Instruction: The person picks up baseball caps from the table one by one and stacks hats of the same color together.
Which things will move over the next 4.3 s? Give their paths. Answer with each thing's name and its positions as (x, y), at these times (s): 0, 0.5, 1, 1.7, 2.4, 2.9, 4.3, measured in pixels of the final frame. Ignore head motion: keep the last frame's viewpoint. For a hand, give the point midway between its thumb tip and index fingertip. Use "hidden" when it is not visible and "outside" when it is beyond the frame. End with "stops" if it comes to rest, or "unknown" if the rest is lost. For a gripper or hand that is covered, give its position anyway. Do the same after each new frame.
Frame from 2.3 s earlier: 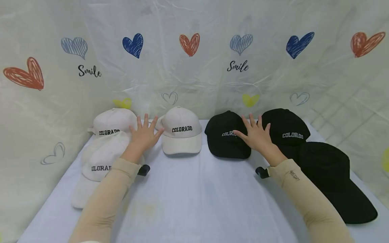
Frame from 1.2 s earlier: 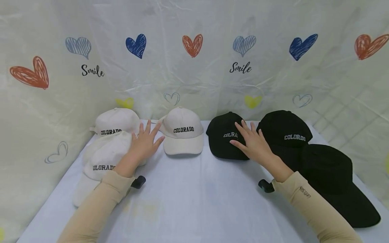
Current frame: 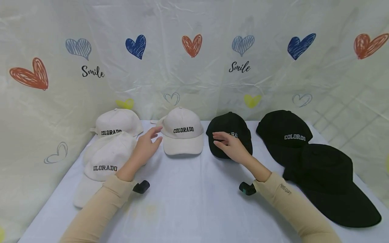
left hand: (166, 132) (165, 134) (166, 140) (170, 143) stops
right hand: (219, 138) (213, 137) (209, 139) (206, 142) (200, 143) (198, 144) (202, 143)

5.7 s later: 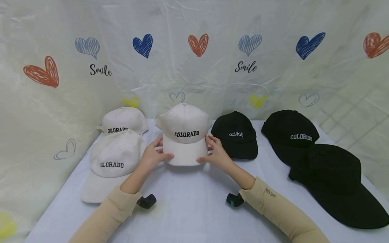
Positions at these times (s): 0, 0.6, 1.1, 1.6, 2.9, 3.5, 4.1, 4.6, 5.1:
white COLORADO baseball cap: (185, 134) (186, 139) (187, 143) (187, 147) (188, 159) stops
left hand: (172, 146) (171, 149) (172, 153) (172, 156) (172, 168) (170, 171) (170, 171) (170, 172) (169, 168)
right hand: (207, 147) (208, 151) (209, 155) (211, 160) (214, 171) (213, 173) (214, 173) (215, 173) (215, 169)

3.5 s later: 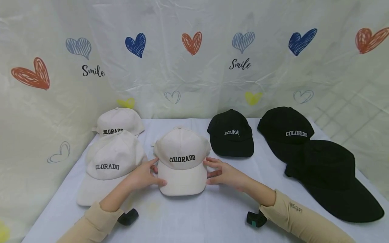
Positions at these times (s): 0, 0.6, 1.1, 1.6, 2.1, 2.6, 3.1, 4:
left hand: (167, 171) (166, 171) (167, 172) (165, 168) (150, 160) (112, 155) (80, 158) (86, 175)
right hand: (210, 172) (211, 172) (211, 172) (212, 168) (203, 169) (187, 175) (167, 177) (149, 170)

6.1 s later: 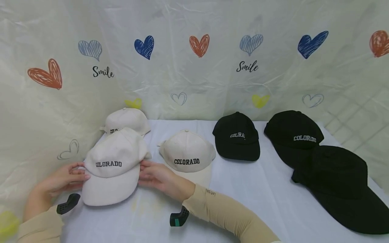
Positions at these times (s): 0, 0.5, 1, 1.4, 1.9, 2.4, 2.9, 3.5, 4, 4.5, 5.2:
white COLORADO baseball cap: (112, 166) (112, 160) (118, 152) (124, 147) (141, 141) (157, 134) (163, 129) (174, 125) (182, 118) (187, 115) (188, 125)
left hand: (94, 173) (93, 167) (100, 159) (105, 153) (121, 146) (136, 138) (140, 133) (153, 126) (160, 121) (167, 120) (168, 129)
right hand: (144, 169) (143, 159) (149, 151) (158, 148) (175, 142) (189, 137) (196, 132) (207, 128) (216, 121) (217, 120) (217, 130)

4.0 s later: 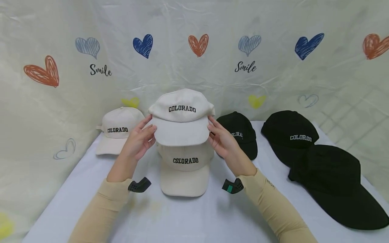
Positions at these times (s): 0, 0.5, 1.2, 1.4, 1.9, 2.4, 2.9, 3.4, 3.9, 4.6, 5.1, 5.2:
white COLORADO baseball cap: (182, 117) (187, 114) (187, 124) (187, 126) (187, 131) (186, 136) (187, 138) (189, 140) (189, 142) (189, 146) stops
left hand: (159, 120) (166, 119) (167, 129) (167, 131) (167, 138) (166, 143) (167, 146) (169, 149) (169, 151) (169, 155) stops
right hand: (214, 120) (216, 119) (216, 130) (216, 134) (216, 139) (216, 145) (217, 147) (218, 149) (218, 151) (218, 157) (217, 159) (217, 160)

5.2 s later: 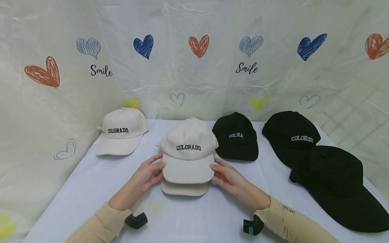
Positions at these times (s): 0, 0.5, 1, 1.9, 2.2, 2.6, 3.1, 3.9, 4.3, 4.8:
white COLORADO baseball cap: (188, 150) (189, 151) (189, 153) (190, 155) (189, 155) (188, 156) (186, 159) stops
left hand: (169, 159) (170, 161) (171, 163) (172, 160) (172, 160) (169, 162) (168, 166) stops
right hand: (217, 162) (217, 163) (216, 166) (218, 163) (219, 159) (217, 160) (214, 165) (216, 169) (216, 171) (217, 173)

